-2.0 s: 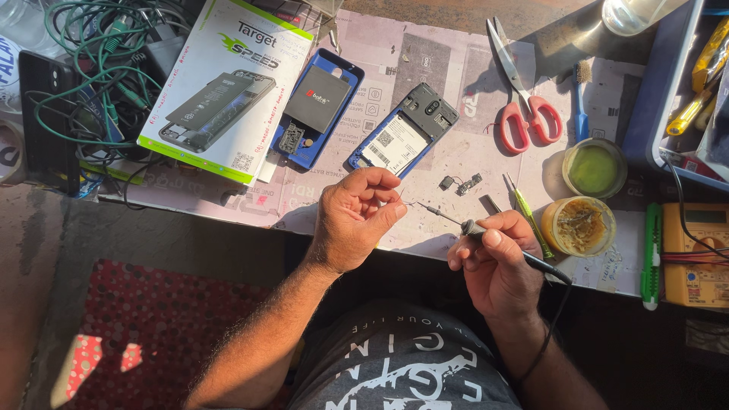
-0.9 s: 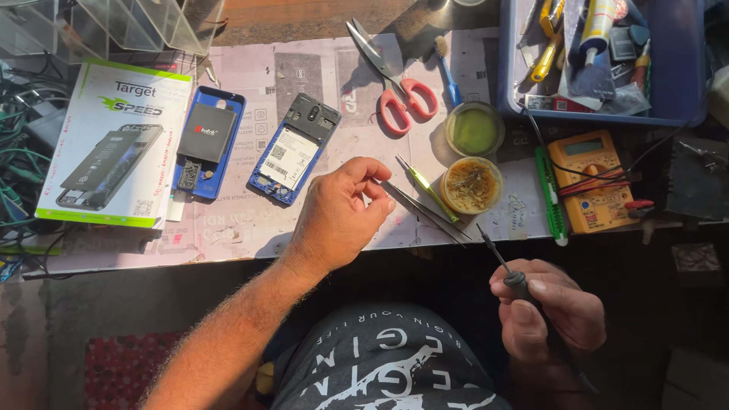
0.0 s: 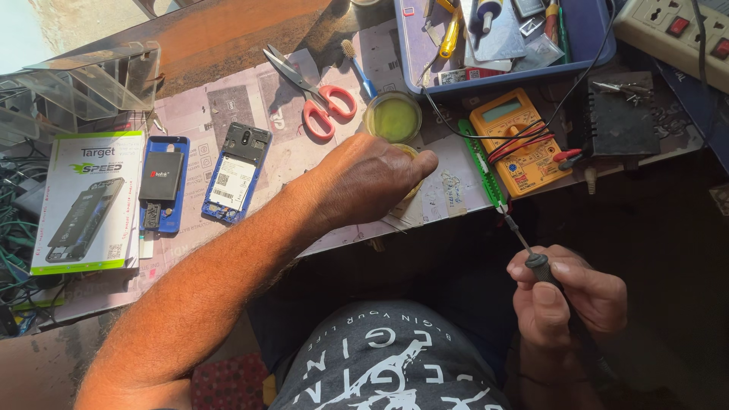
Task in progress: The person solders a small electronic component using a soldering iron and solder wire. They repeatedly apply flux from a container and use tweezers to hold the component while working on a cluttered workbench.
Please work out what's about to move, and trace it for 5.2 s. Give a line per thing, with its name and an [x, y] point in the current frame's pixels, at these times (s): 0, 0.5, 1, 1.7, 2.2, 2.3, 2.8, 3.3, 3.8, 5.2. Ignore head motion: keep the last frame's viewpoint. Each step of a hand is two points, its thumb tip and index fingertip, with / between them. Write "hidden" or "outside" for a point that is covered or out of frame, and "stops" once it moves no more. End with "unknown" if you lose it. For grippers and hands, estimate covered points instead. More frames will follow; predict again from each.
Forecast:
soldering iron: [549, 282] [527, 280] [492, 268] [500, 269] [498, 266] [498, 266] [496, 265] [405, 279] [373, 279] [357, 241]
left hand: [400, 176]/[415, 166] [373, 180]/[402, 155] [380, 169]/[402, 152] [389, 179]/[417, 157] [390, 181]/[416, 154] [390, 183]/[418, 156] [386, 182]/[412, 154] [331, 208]/[326, 183] [314, 227]/[301, 204] [294, 240]/[276, 226]
right hand: [547, 284]/[562, 267] [520, 279]/[535, 261] [477, 262]/[496, 247] [488, 262]/[506, 247] [487, 261]/[502, 245] [486, 262]/[502, 246] [483, 260]/[499, 246] [390, 265]/[398, 257] [361, 263]/[363, 259] [344, 239]/[339, 221]

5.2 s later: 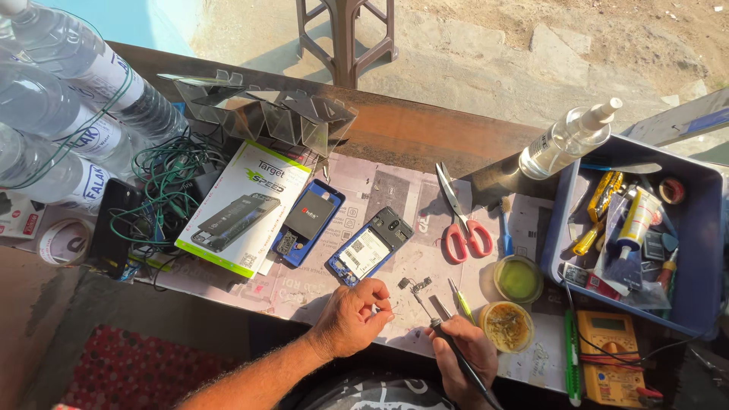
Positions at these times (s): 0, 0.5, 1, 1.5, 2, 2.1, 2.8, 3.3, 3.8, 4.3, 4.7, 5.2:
soldering iron: [453, 347] [503, 352] [458, 376] [452, 374] [453, 376] [453, 376] [455, 377] [455, 378] [456, 378] [486, 345] stops
short thin wire: hidden [409, 324] [408, 299] [408, 304] stops
left hand: [392, 315]/[384, 295] [404, 318]/[394, 298] [404, 301]/[392, 278] [405, 305]/[395, 282] [405, 308]/[395, 284] stops
right hand: [437, 337]/[445, 321] [483, 331]/[493, 316] [445, 357]/[449, 350] [440, 356]/[442, 349] [442, 355]/[444, 349] [443, 354]/[443, 348] [444, 355]/[445, 350] [443, 354]/[445, 350] [446, 352]/[445, 348] [486, 345]/[481, 335] [487, 344]/[477, 335] [485, 344]/[475, 333]

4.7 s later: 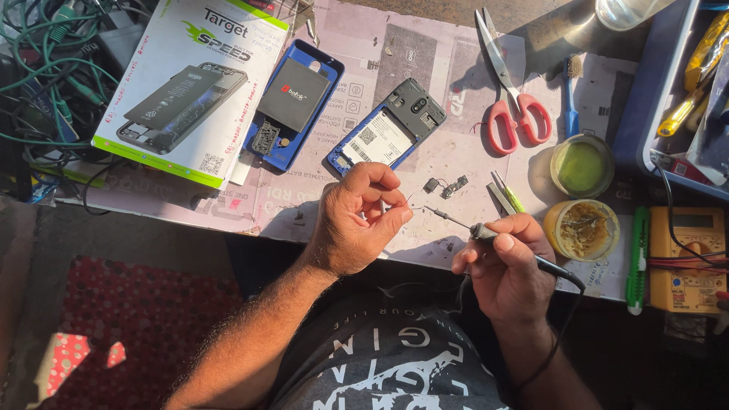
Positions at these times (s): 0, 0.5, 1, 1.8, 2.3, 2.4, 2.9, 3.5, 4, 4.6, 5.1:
soldering iron: [501, 243] [498, 242] [499, 241] [498, 241] [497, 242] [497, 242] [497, 241] [497, 242] [491, 303] [477, 303] [478, 301]
short thin wire: [413, 207] [412, 207] [413, 208] [411, 208] [412, 208] [412, 208] [412, 208] [412, 209] [410, 230] stops
left hand: [406, 212]/[393, 183] [406, 211]/[394, 182] [406, 212]/[394, 183] [406, 211]/[393, 184] [406, 212]/[394, 185] [406, 212]/[394, 185] [406, 213]/[396, 187] [406, 214]/[394, 187] [407, 239]/[399, 215] stops
right hand: [507, 241]/[494, 231] [505, 241]/[493, 229] [505, 239]/[492, 230] [504, 240]/[492, 230] [505, 240]/[493, 230] [504, 240]/[492, 230] [505, 240]/[491, 231] [504, 242]/[491, 231] [468, 289]/[478, 282] [457, 290]/[467, 277] [457, 287]/[467, 271]

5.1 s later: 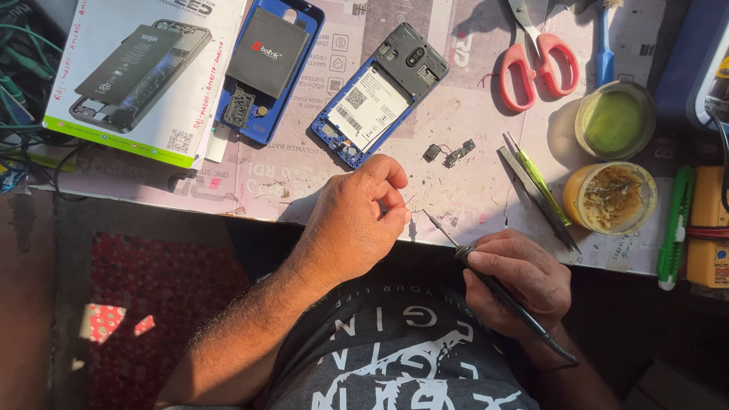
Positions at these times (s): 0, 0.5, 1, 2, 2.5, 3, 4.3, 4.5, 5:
left hand: [407, 211]/[400, 188] [406, 210]/[402, 193] [406, 211]/[406, 204] stops

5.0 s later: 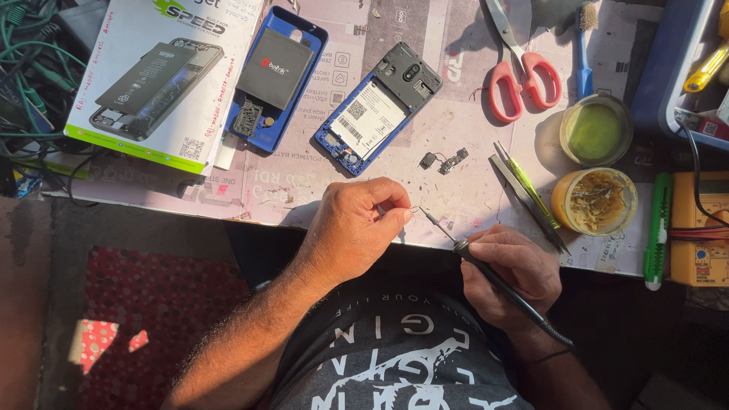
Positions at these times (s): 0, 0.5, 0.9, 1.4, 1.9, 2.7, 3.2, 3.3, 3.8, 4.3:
soldering iron: [486, 271] [496, 268] [495, 269] [493, 268] [494, 268] [498, 268] [511, 272] [519, 258] [492, 182] [483, 188]
right hand: [466, 259]/[479, 245] [476, 259]/[488, 243] [474, 259]/[484, 243] [473, 260]/[483, 245] [473, 258]/[483, 245] [479, 260]/[490, 244] [493, 264]/[507, 245] [500, 261]/[516, 236] [452, 187]/[472, 156] [460, 183]/[465, 164]

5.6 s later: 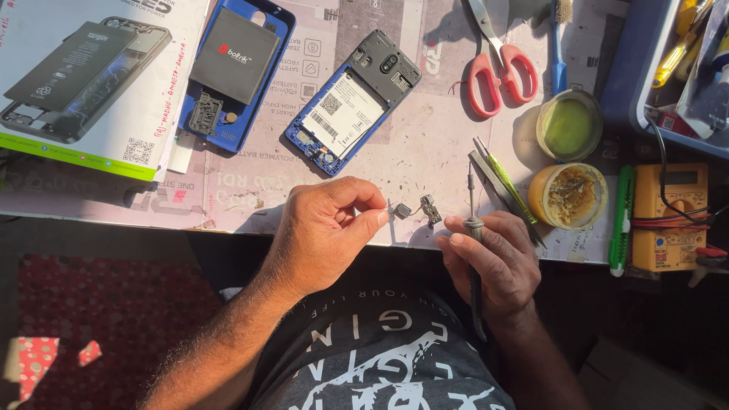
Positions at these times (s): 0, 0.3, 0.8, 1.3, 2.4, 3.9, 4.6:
soldering iron: [475, 253] [483, 257] [488, 276] [489, 279] [483, 298] [468, 291] [473, 288]
short thin wire: [390, 208] [390, 205] [386, 201] [387, 204] [409, 218] [402, 217] [403, 216]
left hand: [382, 214]/[381, 210] [381, 213]/[380, 209] [378, 212]/[376, 206] [381, 214]/[382, 209] [399, 225]/[399, 221] [393, 224]/[393, 221] [394, 223]/[394, 219]
right hand: [437, 238]/[458, 235] [446, 262]/[468, 244] [465, 285]/[472, 262] [465, 290]/[471, 265] [460, 283]/[481, 276] [446, 280]/[466, 268] [454, 278]/[475, 267]

